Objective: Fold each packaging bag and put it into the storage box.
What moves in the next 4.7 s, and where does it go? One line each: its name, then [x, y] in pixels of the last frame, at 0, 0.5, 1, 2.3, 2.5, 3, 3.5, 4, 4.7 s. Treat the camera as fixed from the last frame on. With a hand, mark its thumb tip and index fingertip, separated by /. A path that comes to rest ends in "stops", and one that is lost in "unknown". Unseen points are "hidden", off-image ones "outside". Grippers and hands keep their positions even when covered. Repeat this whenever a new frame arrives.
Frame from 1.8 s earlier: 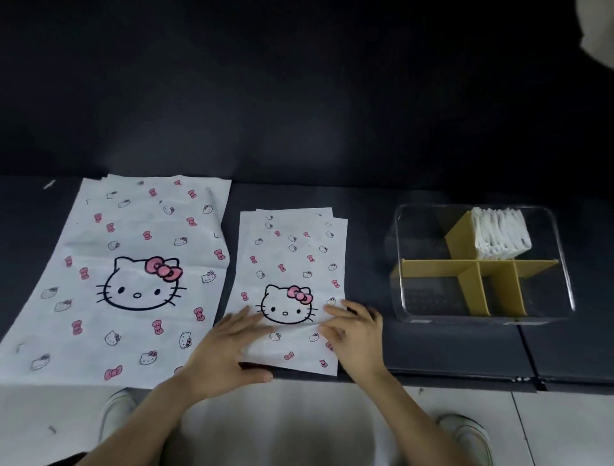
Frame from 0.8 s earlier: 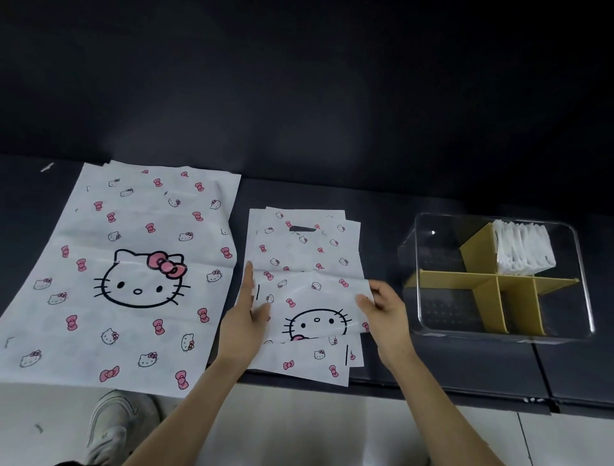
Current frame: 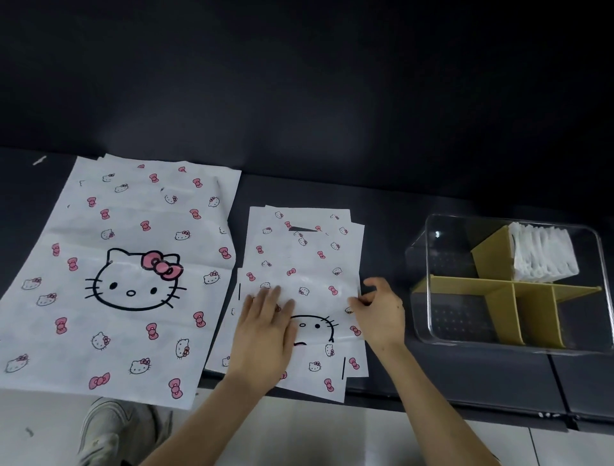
small white Hello Kitty bag: [302, 306] [303, 304] [304, 300] [304, 300] [304, 299] [321, 303] [328, 335] [324, 320] [323, 316]
left hand: [291, 311]/[285, 306] [297, 318]/[295, 302] [301, 318]/[298, 291] [305, 322]/[291, 289] [304, 321]/[290, 287] [294, 332]/[307, 315] [290, 365]/[292, 382] [284, 321]/[284, 333] [279, 310]/[279, 299]
right hand: [353, 297]/[363, 280] [353, 294]/[357, 293] [357, 296]/[357, 296] [336, 323]/[339, 302] [362, 329]/[368, 299] [360, 340]/[355, 353] [349, 374]/[351, 369] [352, 321]/[349, 325] [359, 314]/[361, 326]

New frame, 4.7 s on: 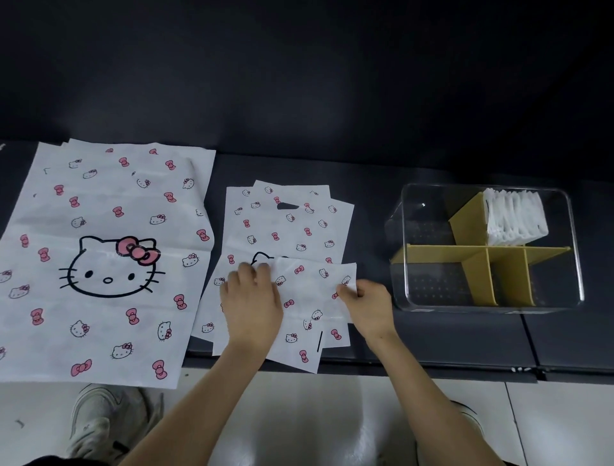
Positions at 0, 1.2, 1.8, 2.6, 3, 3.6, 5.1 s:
small white Hello Kitty bag: [305, 291] [316, 295] [312, 304] [315, 301] [322, 299] [321, 299] [553, 210]
left hand: [260, 288]/[259, 277] [308, 295]/[300, 268] [301, 326]/[302, 325] [272, 286]/[274, 294] [314, 300]/[307, 279] [311, 293]/[303, 274] [396, 232]/[414, 236]
right hand: [340, 288]/[344, 299] [328, 279]/[337, 267] [326, 320]/[326, 327] [341, 291]/[353, 315] [340, 287]/[352, 314] [327, 284]/[329, 279] [557, 211]/[557, 240]

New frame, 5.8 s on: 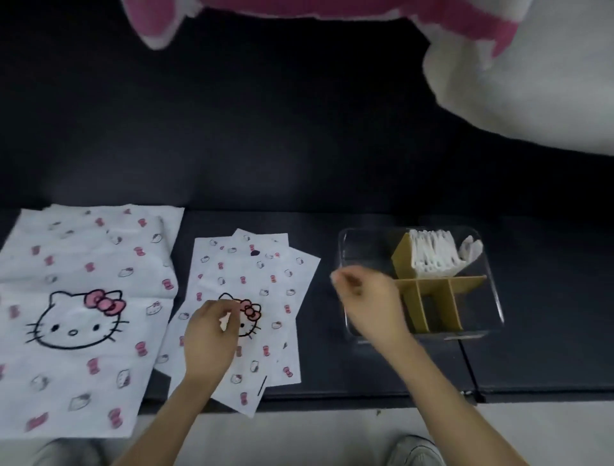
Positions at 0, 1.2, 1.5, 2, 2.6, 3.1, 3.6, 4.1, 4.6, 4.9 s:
small white Hello Kitty bag: [242, 306] [258, 342] [261, 340] [259, 341] [259, 337] [266, 330] [274, 350] [267, 347] [267, 341] [274, 342]
left hand: [233, 312]/[240, 308] [193, 355]/[189, 338] [244, 356]/[246, 339] [257, 364]/[245, 330] [258, 366]/[246, 328] [264, 382]/[272, 363] [240, 367]/[235, 386] [233, 346]/[238, 337] [243, 346]/[242, 326] [262, 350]/[256, 327]
right hand: [335, 274]/[332, 278] [297, 327]/[303, 346] [298, 323]/[312, 343] [272, 347]/[291, 323] [303, 361]/[318, 353] [273, 373]/[277, 377] [294, 364]/[304, 333] [285, 330]/[288, 329] [284, 323]/[289, 328] [287, 321]/[295, 330]

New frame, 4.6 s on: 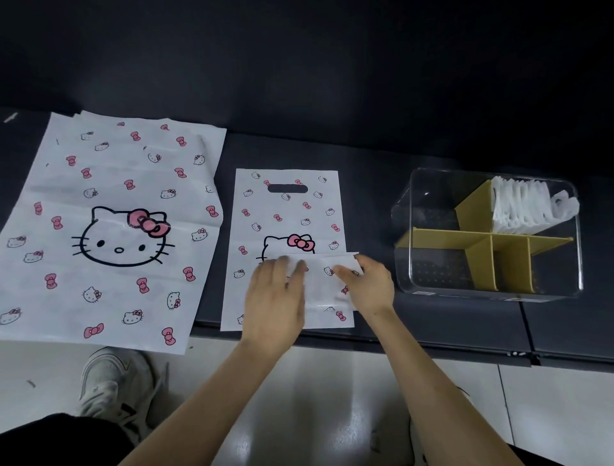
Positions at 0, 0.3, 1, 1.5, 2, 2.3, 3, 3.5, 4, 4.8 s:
small white Hello Kitty bag: [315, 281] [321, 282] [321, 281] [324, 283] [325, 287] [324, 291] [323, 289] [318, 286] [324, 281] [499, 263]
left hand: [296, 283]/[295, 262] [314, 289]/[304, 266] [313, 285]/[302, 258] [318, 288]/[307, 261] [318, 292]/[311, 264] [310, 309]/[321, 292] [305, 292]/[306, 306] [294, 284]/[285, 272] [301, 277]/[301, 256] [447, 236]/[455, 231]
right hand: [336, 264]/[340, 270] [340, 263]/[347, 273] [351, 265]/[356, 275] [343, 279]/[348, 254] [354, 274]/[348, 270] [345, 315]/[353, 308] [339, 283]/[340, 292] [340, 278]/[359, 294] [340, 276]/[357, 291] [523, 265]/[520, 263]

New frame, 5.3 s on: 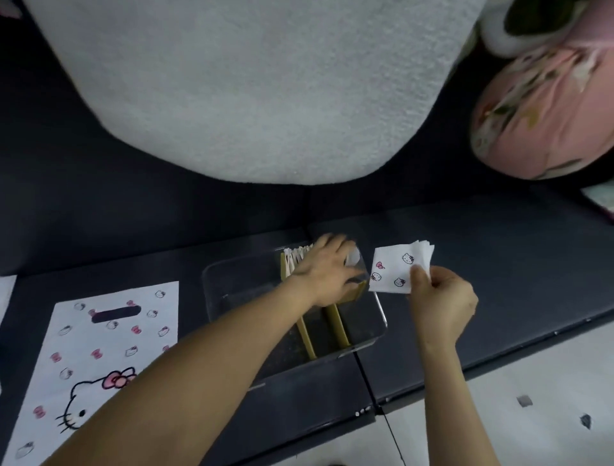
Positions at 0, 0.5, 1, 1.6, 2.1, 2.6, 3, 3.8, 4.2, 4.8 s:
small white Hello Kitty bag: [399, 268] [356, 256] [331, 260] [347, 261] [347, 261] [347, 261] hidden hidden hidden hidden
small white Hello Kitty bag: [101, 380] [101, 380] [101, 380] [101, 380] [104, 420] [123, 416] [125, 400] stops
left hand: [360, 278]/[367, 262] [341, 269]/[331, 265] [333, 275]/[325, 265] [142, 375]/[151, 365] outside outside/[10, 459] [39, 452]/[47, 426] [52, 434]/[73, 403] [86, 440]/[75, 397] [91, 442]/[79, 396]
right hand: [422, 268]/[422, 292] [374, 254]/[383, 271] [341, 261]/[334, 277] [261, 299]/[260, 292] outside [136, 392]/[141, 398] [137, 375]/[146, 380] [150, 363]/[158, 373] [136, 372]/[157, 347] [142, 371]/[155, 338]

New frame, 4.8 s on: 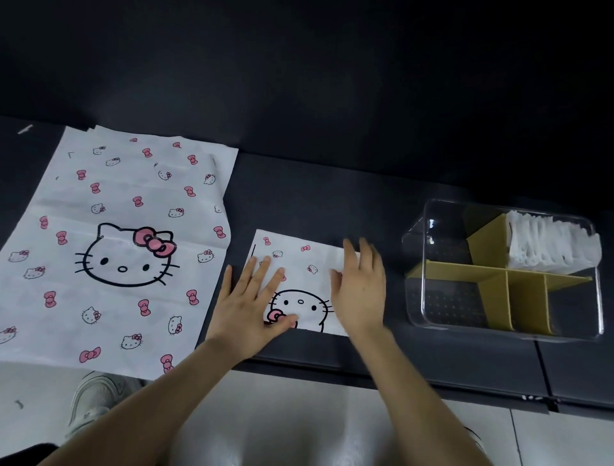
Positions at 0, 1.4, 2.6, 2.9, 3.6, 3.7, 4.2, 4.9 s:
small white Hello Kitty bag: [300, 285] [321, 307] [328, 313] [322, 312] [326, 322] [323, 325] [318, 333] [316, 330]
left hand: [296, 310]/[279, 269] [282, 300]/[275, 306] [312, 318]/[305, 284] [318, 323]/[314, 291] [313, 325]/[321, 294] [310, 326]/[323, 295] [310, 376]/[324, 355] [297, 336]/[303, 360]
right hand: [336, 271]/[350, 248] [352, 317]/[349, 323] [359, 320]/[373, 337] [343, 303]/[347, 286] [357, 315]/[362, 302] [357, 325]/[364, 326] [343, 362]/[351, 339] [333, 342]/[339, 335]

